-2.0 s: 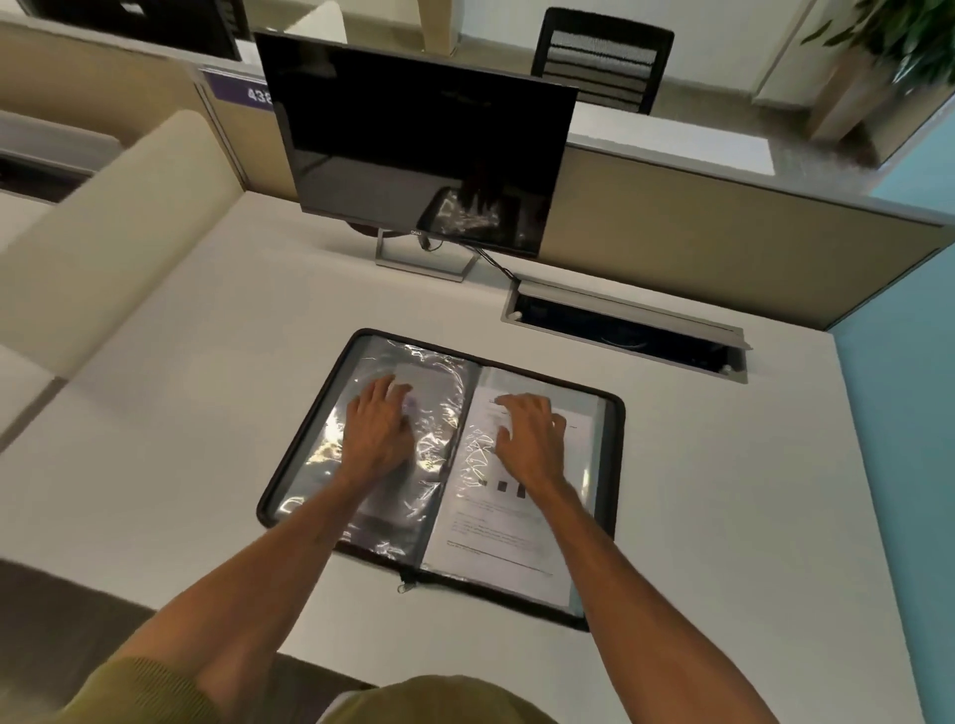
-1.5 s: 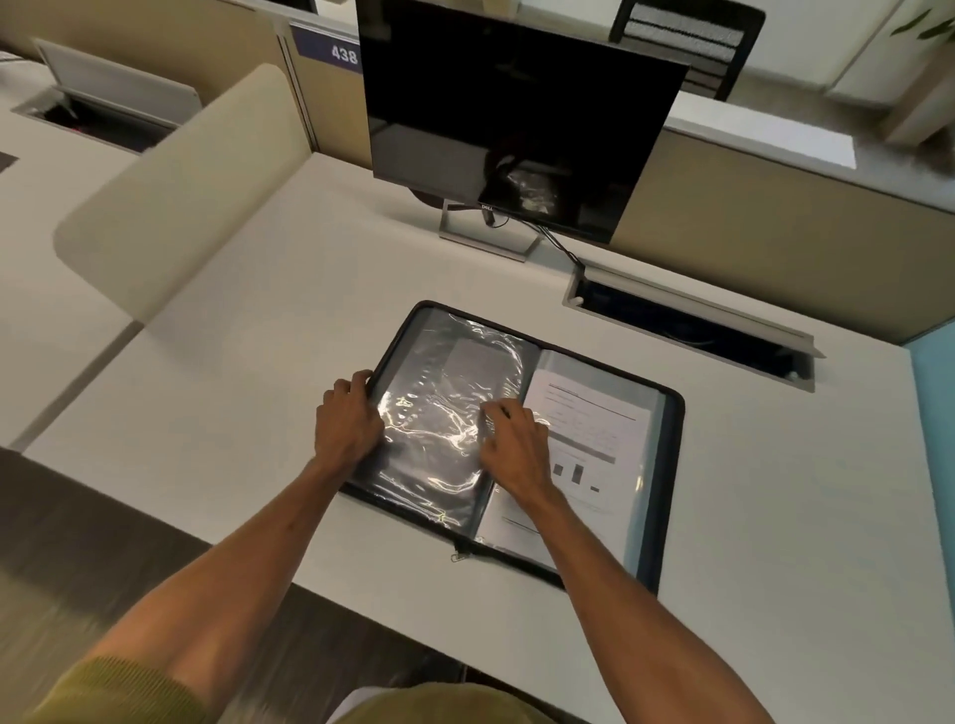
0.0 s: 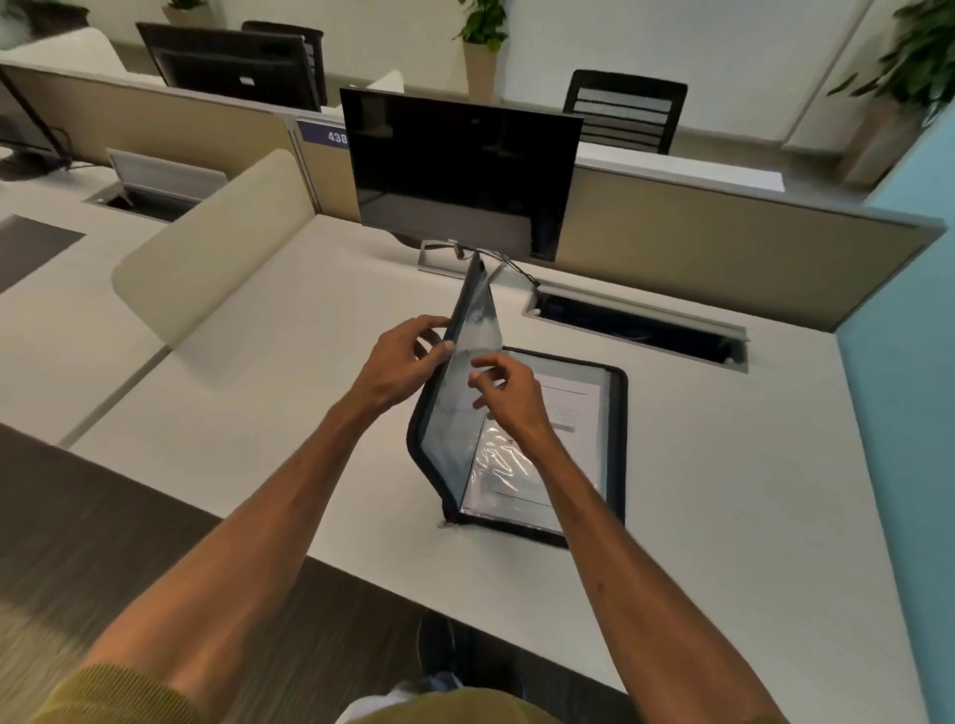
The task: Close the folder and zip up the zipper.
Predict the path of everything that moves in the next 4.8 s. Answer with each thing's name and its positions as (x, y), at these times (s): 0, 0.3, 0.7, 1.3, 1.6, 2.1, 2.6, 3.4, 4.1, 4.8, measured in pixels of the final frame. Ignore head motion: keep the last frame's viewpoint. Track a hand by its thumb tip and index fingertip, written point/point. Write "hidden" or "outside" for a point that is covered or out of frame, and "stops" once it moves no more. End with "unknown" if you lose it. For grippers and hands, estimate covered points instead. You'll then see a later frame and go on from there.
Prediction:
navy blue zip folder: (515, 425) (545, 440) (559, 436) (558, 443) (559, 443) (556, 447) (549, 445) stops
left hand: (455, 339)/(449, 320) (524, 368)/(535, 340) (562, 457)/(577, 415) (551, 481)/(564, 440) (541, 473)/(548, 436) (433, 506)/(457, 487) (437, 524)/(444, 521) (438, 525)/(447, 519) (438, 517)/(437, 511) (474, 519)/(497, 474)
right hand: (475, 369)/(477, 361) (533, 357)/(536, 370) (614, 435)/(617, 442) (624, 479)/(629, 461) (592, 481)/(593, 442) (494, 499)/(494, 499) (444, 537)/(463, 535) (451, 534)/(460, 536) (477, 524)/(482, 532) (516, 533)/(522, 537)

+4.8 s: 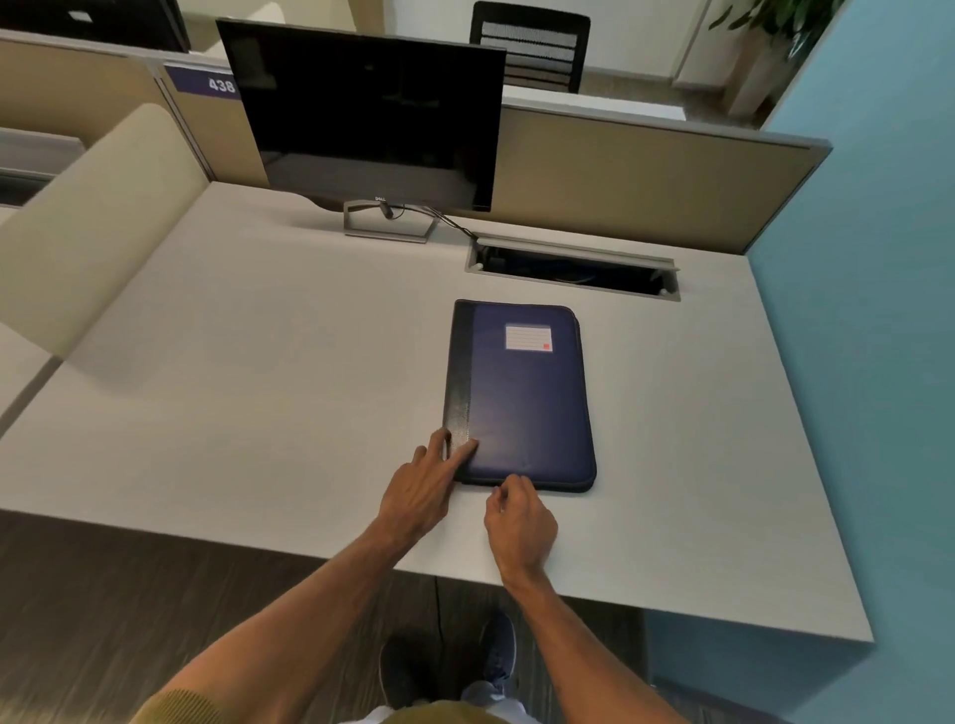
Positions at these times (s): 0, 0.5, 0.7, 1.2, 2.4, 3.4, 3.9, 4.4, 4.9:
navy blue zip folder: (518, 393) (514, 391) (515, 392) (512, 393) (494, 396) (496, 391) (493, 387) (492, 385) (484, 397)
left hand: (456, 480)/(472, 433) (441, 479)/(466, 428) (441, 481)/(467, 430) (443, 479)/(464, 428) (407, 473)/(437, 426) (536, 491)/(519, 442) (524, 486)/(510, 442) (521, 476)/(507, 436) (481, 510)/(479, 460)
right hand: (501, 485)/(505, 488) (525, 488)/(527, 495) (540, 489)/(545, 497) (534, 493)/(533, 500) (569, 505)/(565, 511) (548, 478)/(551, 477) (544, 466)/(547, 463) (560, 429)/(565, 435) (599, 365)/(603, 370)

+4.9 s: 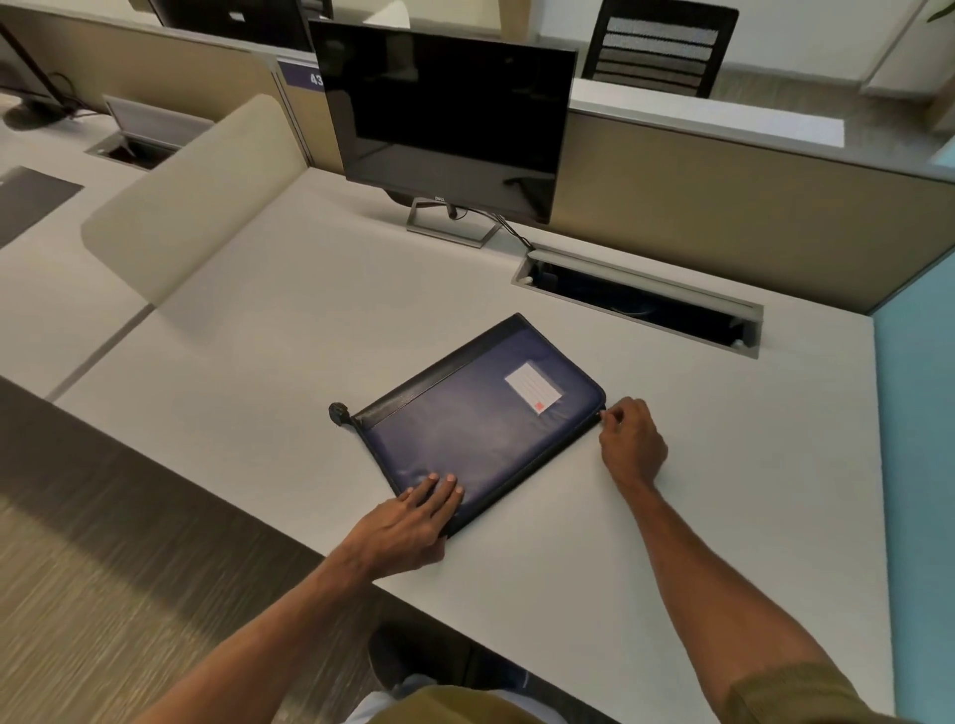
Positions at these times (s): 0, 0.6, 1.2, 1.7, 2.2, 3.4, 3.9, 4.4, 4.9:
left hand: (442, 537)/(457, 485) (563, 444)/(549, 404) (579, 415)/(571, 411) (591, 401)/(581, 399) (514, 350)/(484, 330) (570, 378)/(578, 370) (567, 380)/(575, 372) (506, 335)/(490, 315) (513, 338)/(502, 325)
right hand: (615, 415)/(620, 422) (616, 410)/(620, 416) (616, 400)/(619, 404) (611, 384)/(613, 388) (611, 376)/(612, 381) (611, 385)/(608, 387) (608, 387)/(609, 390) (585, 362)/(587, 366) (546, 325)/(546, 329)

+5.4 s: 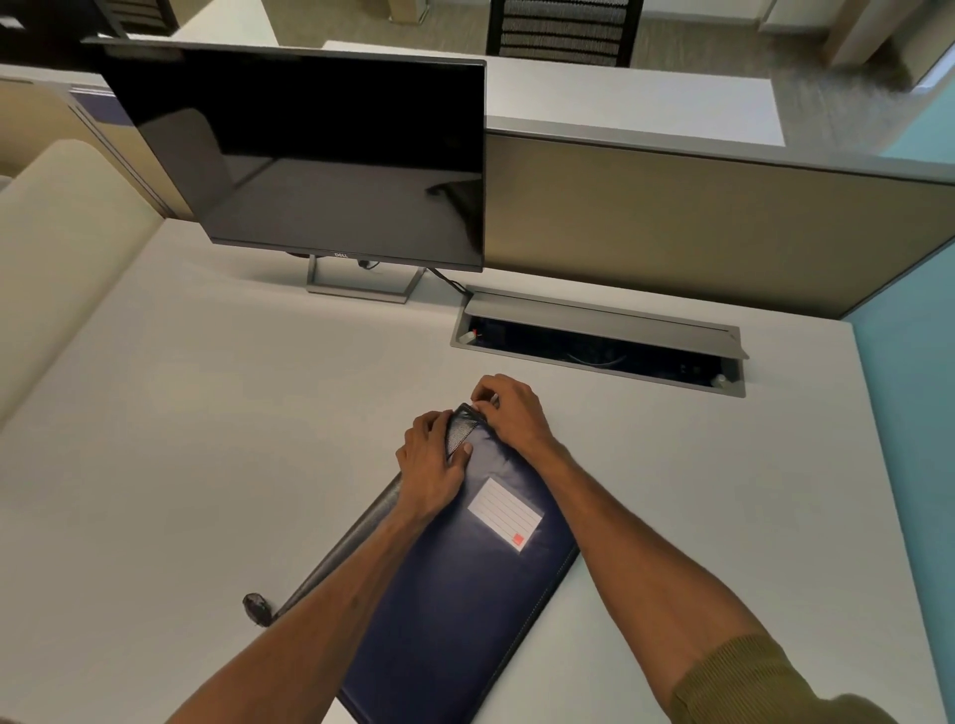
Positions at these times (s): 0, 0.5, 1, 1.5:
navy blue zip folder: (440, 564) (433, 584) (438, 593) (480, 572)
left hand: (468, 441)/(451, 415) (451, 487)/(432, 435) (397, 549)/(367, 524) (419, 575)/(396, 530)
right hand: (485, 401)/(480, 398) (537, 467)/(529, 448) (527, 596)/(546, 617) (547, 577)/(584, 564)

